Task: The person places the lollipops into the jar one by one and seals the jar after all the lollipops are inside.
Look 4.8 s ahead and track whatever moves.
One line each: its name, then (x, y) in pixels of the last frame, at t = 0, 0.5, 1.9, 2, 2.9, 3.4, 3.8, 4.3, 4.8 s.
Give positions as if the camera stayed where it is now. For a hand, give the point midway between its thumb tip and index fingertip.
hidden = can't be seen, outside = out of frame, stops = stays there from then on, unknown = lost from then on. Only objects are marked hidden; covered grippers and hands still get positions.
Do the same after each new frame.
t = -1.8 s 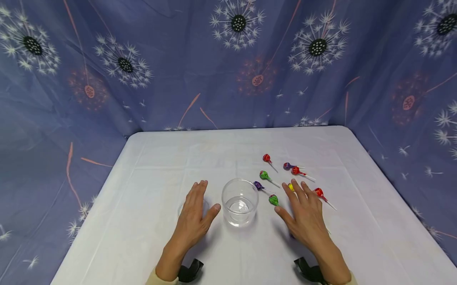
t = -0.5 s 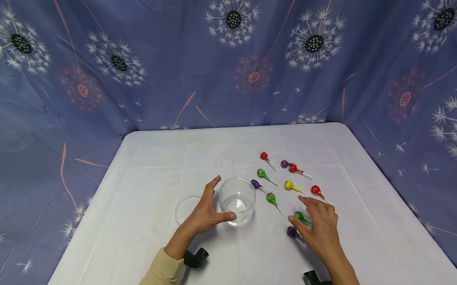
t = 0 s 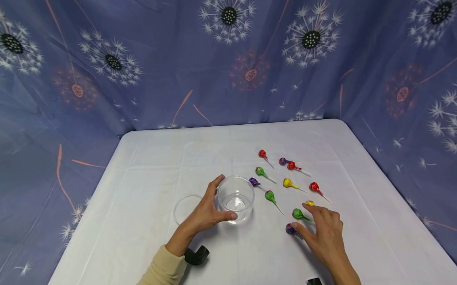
purple lollipop: (291, 229) (291, 229) (292, 230) (292, 229) (291, 228) (285, 214) (277, 199) (259, 186) (247, 183)
right hand: (303, 217) (307, 232) (309, 240) (309, 240) (310, 237) (305, 221) (296, 203) (279, 188) (266, 183)

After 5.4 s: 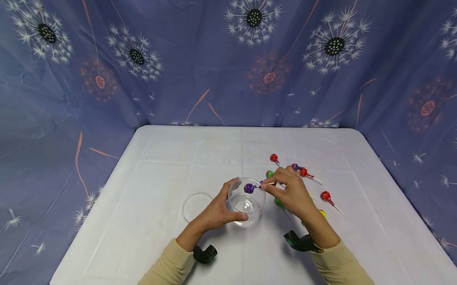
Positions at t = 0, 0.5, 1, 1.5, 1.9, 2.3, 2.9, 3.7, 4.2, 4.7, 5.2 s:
purple lollipop: (249, 188) (245, 196) (245, 199) (244, 200) (244, 202) (246, 208) stops
right hand: (266, 187) (255, 191) (251, 193) (248, 195) (247, 195) (250, 192) (276, 191) (313, 203) (328, 217) (326, 226) (326, 231)

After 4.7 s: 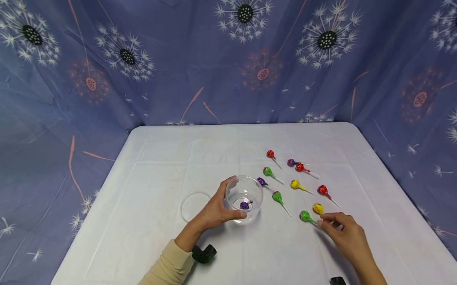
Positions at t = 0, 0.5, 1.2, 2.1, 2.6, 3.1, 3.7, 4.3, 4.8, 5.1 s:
green lollipop: (305, 216) (305, 216) (306, 216) (301, 204) (286, 191) (272, 183) (248, 184) (236, 192) (235, 197) (236, 199)
right hand: (324, 220) (324, 225) (325, 226) (321, 210) (305, 193) (291, 185) (263, 183) (247, 188) (241, 192) (240, 193)

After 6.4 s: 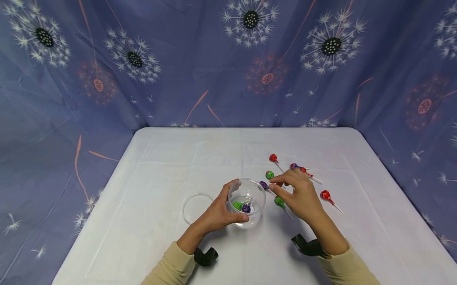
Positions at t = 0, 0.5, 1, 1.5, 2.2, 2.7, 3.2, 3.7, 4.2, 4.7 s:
yellow lollipop: (320, 214) (320, 214) (320, 214) (320, 214) (320, 214) (321, 214) (321, 214) (324, 212) (320, 202) (309, 194)
right hand: (275, 186) (300, 191) (318, 197) (334, 208) (335, 224) (333, 227) (334, 226) (340, 224) (335, 212) (324, 202)

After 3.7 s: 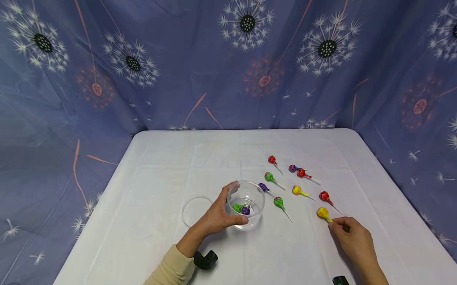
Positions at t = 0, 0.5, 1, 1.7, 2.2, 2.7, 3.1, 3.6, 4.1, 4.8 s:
yellow lollipop: (323, 213) (319, 202) (308, 195) (281, 184) (268, 183) (250, 189) (244, 192) (243, 193) (243, 200) (243, 203)
right hand: (339, 224) (334, 212) (323, 202) (297, 188) (283, 183) (261, 187) (252, 190) (249, 191) (247, 191) (254, 189)

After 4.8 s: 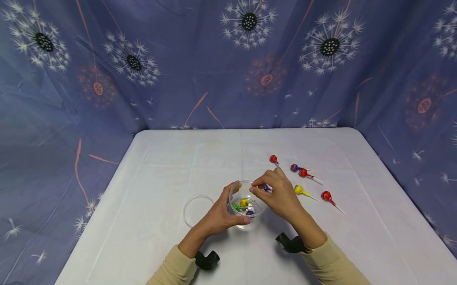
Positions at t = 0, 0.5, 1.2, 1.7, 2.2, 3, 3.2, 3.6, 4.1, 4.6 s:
green lollipop: (280, 203) (280, 203) (280, 203) (280, 203) (280, 203) (281, 203) (282, 202) (284, 201) (282, 192) (274, 187)
right hand: (255, 189) (274, 187) (294, 200) (292, 208) (291, 213) (293, 212) (296, 210) (299, 207) (298, 197) (290, 190)

